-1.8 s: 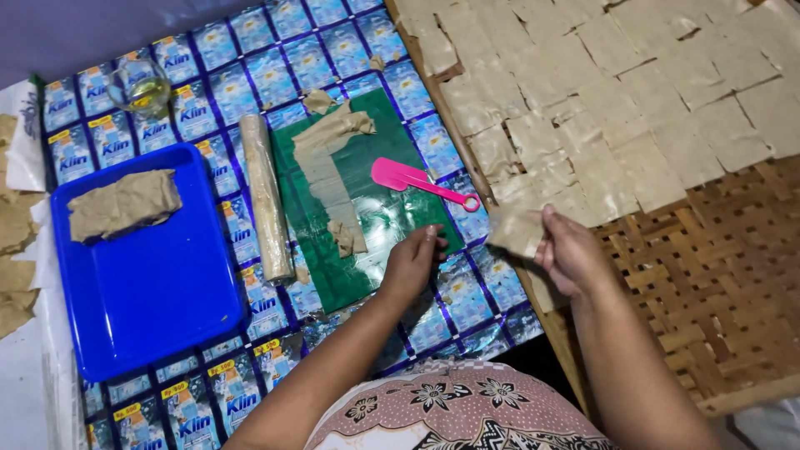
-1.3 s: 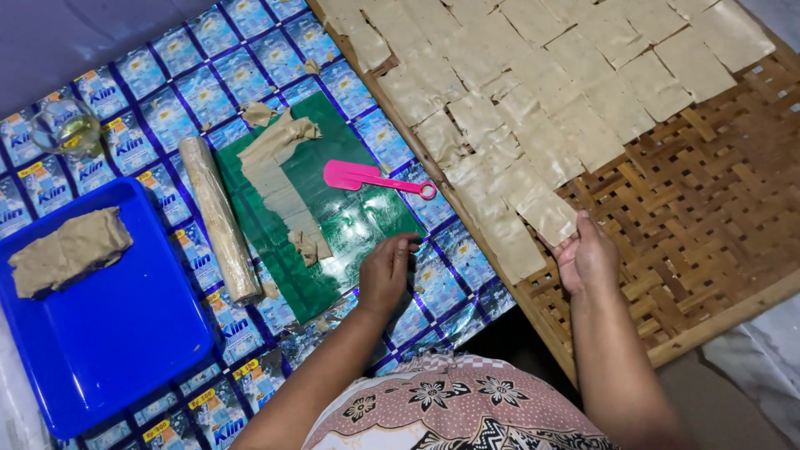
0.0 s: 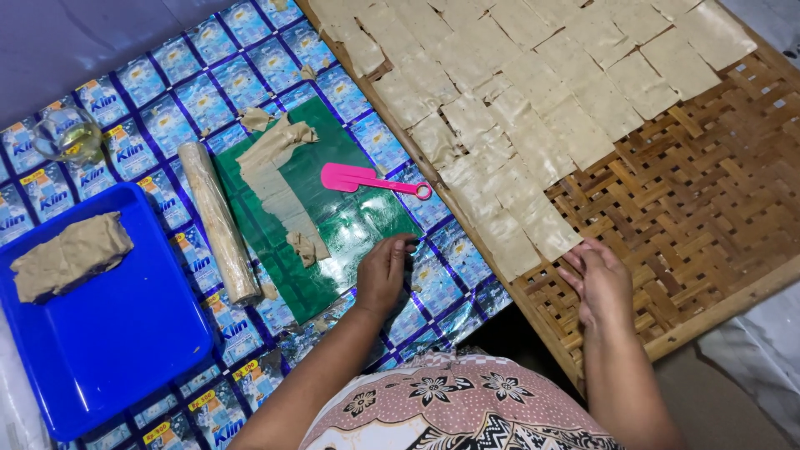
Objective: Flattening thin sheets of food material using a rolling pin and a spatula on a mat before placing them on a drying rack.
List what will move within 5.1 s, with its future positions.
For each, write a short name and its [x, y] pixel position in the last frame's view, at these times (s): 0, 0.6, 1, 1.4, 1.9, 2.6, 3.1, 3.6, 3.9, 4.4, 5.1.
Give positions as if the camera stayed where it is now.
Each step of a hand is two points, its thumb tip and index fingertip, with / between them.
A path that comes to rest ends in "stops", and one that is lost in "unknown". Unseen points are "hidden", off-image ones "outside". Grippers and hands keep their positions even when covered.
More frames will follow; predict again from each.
pink plastic spatula: [370, 180] [365, 187] [363, 227] [322, 212] [338, 182] [347, 145] [302, 161] [334, 152] [331, 153] [301, 122] [343, 142]
irregular piece of beige dough: [275, 179] [275, 179] [275, 179] [281, 185] [290, 155] [293, 155] [272, 168] [273, 148] [278, 145] [290, 156] [313, 172]
left hand: [401, 240]/[412, 237] [322, 266]/[309, 246] [316, 282]/[288, 257] [311, 289]/[284, 260] [308, 288]/[284, 258] [291, 201]/[250, 186] [285, 183]/[243, 169] [260, 164]/[223, 134] [288, 151]/[252, 129] [268, 157]/[234, 130] [324, 188]/[308, 147]
right hand: [584, 247]/[580, 237] [410, 199]/[403, 179] [404, 227]/[376, 220] [356, 214]/[332, 208] [362, 186]/[365, 194] [368, 162]/[367, 154] [333, 199]/[319, 178] [354, 181]/[348, 171] [352, 183]/[347, 174] [335, 124]/[331, 125] [382, 164]/[369, 146]

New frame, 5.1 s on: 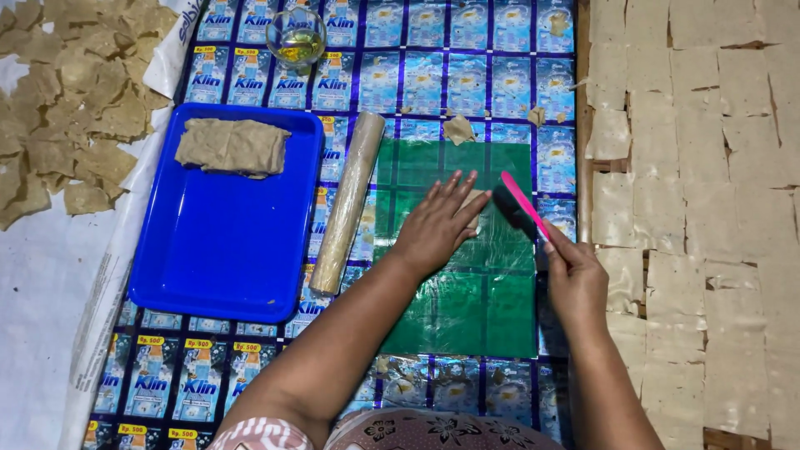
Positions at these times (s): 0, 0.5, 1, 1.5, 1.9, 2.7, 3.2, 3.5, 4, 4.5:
pink plastic spatula: [526, 207] [551, 221] [552, 242] [555, 315] stops
wooden rolling pin: [348, 204] [348, 204] [354, 200] [458, 193] [459, 176] [456, 194] [458, 191] [462, 215] [466, 247] [477, 218]
irregular piece of beige dough: [472, 209] [476, 187] [460, 182] [461, 191] [462, 199] [461, 169] [465, 192] [470, 192] [473, 201] [474, 209]
left hand: [474, 233]/[487, 189] [492, 217]/[491, 168] [355, 230]/[330, 192] [445, 210]/[457, 168] [434, 161]/[425, 167] [423, 177]/[413, 184] [424, 144]/[418, 126] [432, 179]/[424, 152] [440, 229]/[431, 195] [434, 181]/[421, 143]
right hand: [547, 247]/[548, 223] [548, 268]/[553, 233] [536, 276]/[551, 257] [481, 160]/[496, 166] [487, 154]/[499, 175] [500, 181]/[506, 192] [503, 145]/[510, 128] [501, 179]/[509, 156] [504, 222]/[531, 185] [501, 167]/[515, 124]

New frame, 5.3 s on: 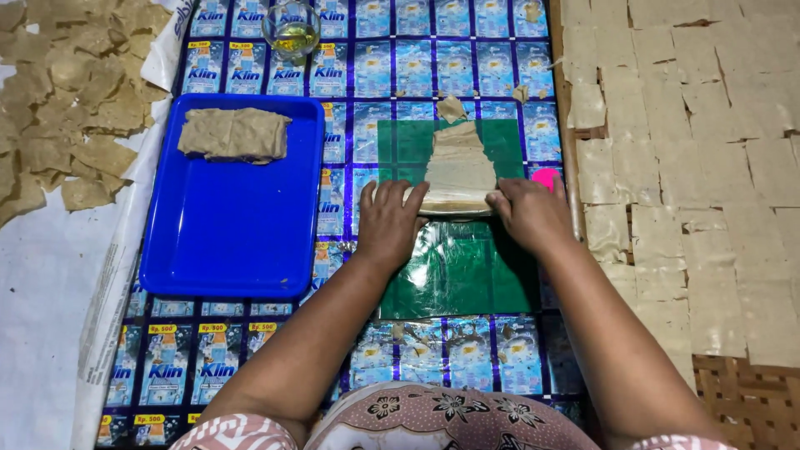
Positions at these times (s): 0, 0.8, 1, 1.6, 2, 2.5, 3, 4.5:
wooden rolling pin: [456, 204] [455, 186] [459, 152] [460, 153] [458, 156] [457, 176] [458, 204] [455, 175]
left hand: [418, 217]/[425, 182] [415, 203]/[423, 168] [422, 170]/[427, 132] [426, 146]/[423, 135] [422, 144]/[414, 130] [422, 148]/[414, 115] [425, 208]/[418, 175] [413, 151]/[405, 117]
right hand: [490, 196]/[503, 169] [483, 156]/[489, 157] [496, 127]/[507, 138] [495, 126]/[499, 132] [495, 134]/[501, 102] [491, 140]/[500, 109] [495, 195]/[513, 161] [486, 138]/[499, 108]

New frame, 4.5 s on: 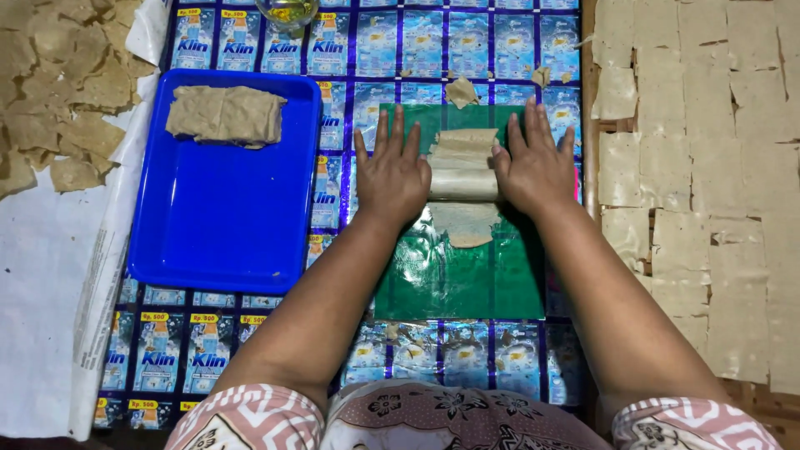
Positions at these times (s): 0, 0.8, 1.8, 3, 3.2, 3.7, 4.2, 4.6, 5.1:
wooden rolling pin: [464, 185] [478, 157] [470, 212] [464, 224] [462, 231] [463, 187] [464, 149] [463, 167] [461, 173]
left hand: [420, 159]/[412, 122] [470, 260]/[462, 232] [436, 185]/[431, 157] [429, 213]/[425, 181] [415, 237]/[417, 200] [430, 169]/[422, 135] [422, 96]/[410, 53] [422, 142]/[413, 106] [425, 151]/[416, 123]
right hand: [498, 147]/[514, 114] [512, 210]/[537, 178] [496, 219]/[513, 180] [492, 229]/[527, 188] [497, 251]/[519, 208] [495, 176]/[527, 139] [496, 93]/[516, 56] [500, 141]/[512, 103] [495, 151]/[519, 114]

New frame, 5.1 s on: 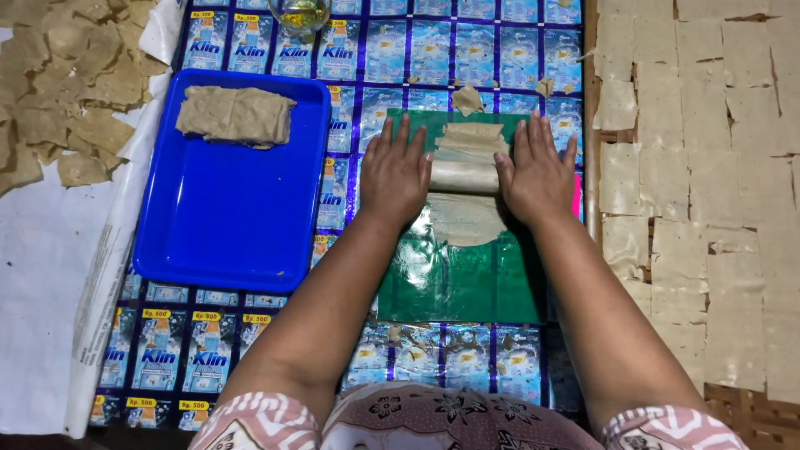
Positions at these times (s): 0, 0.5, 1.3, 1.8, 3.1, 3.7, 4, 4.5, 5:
wooden rolling pin: [464, 177] [464, 202] [464, 184] [458, 195] [462, 167] [455, 204] [458, 200] [458, 152] [460, 178]
left hand: [429, 155]/[421, 127] [426, 209]/[420, 173] [433, 173]/[421, 137] [425, 186]/[419, 154] [436, 135]/[420, 103] [426, 239]/[415, 194] [428, 229]/[417, 184] [434, 127]/[418, 95] [433, 188]/[427, 147]
right hand: [498, 156]/[522, 121] [497, 206]/[529, 164] [499, 170]/[528, 134] [495, 179]/[499, 149] [498, 135]/[521, 111] [480, 224]/[523, 183] [477, 219]/[525, 178] [486, 124]/[521, 93] [487, 174]/[514, 134]

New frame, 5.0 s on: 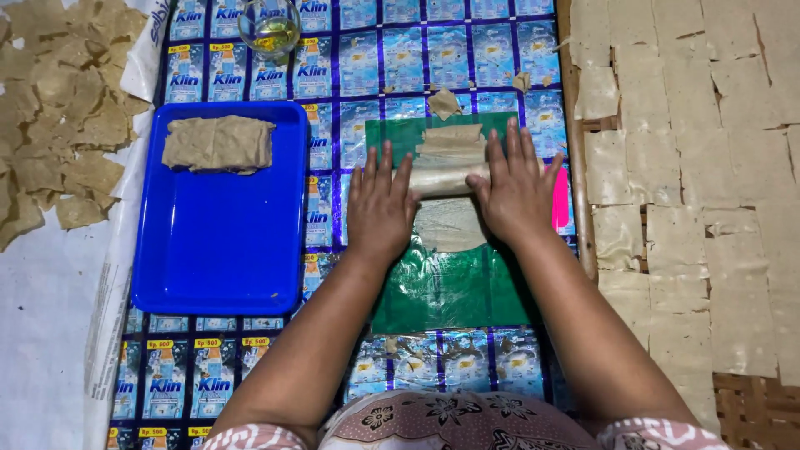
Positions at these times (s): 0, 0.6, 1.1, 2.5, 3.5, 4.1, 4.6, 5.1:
pink plastic spatula: [560, 206] [548, 239] [559, 224] [486, 185] [548, 249] [515, 276] [464, 281] [499, 309]
wooden rolling pin: [444, 180] [409, 183] [355, 185] stops
irregular piece of beige dough: [450, 191] [457, 206] stops
left hand: [417, 193]/[407, 153] [394, 239]/[366, 221] [372, 245]/[359, 215] [375, 246]/[365, 217] stops
right hand: [470, 174]/[494, 131] [537, 244]/[558, 220] [568, 213]/[572, 201] [492, 178]/[495, 171] [564, 231]/[561, 224] [532, 253]/[525, 244] [482, 256]/[478, 246] [512, 281]/[525, 286]

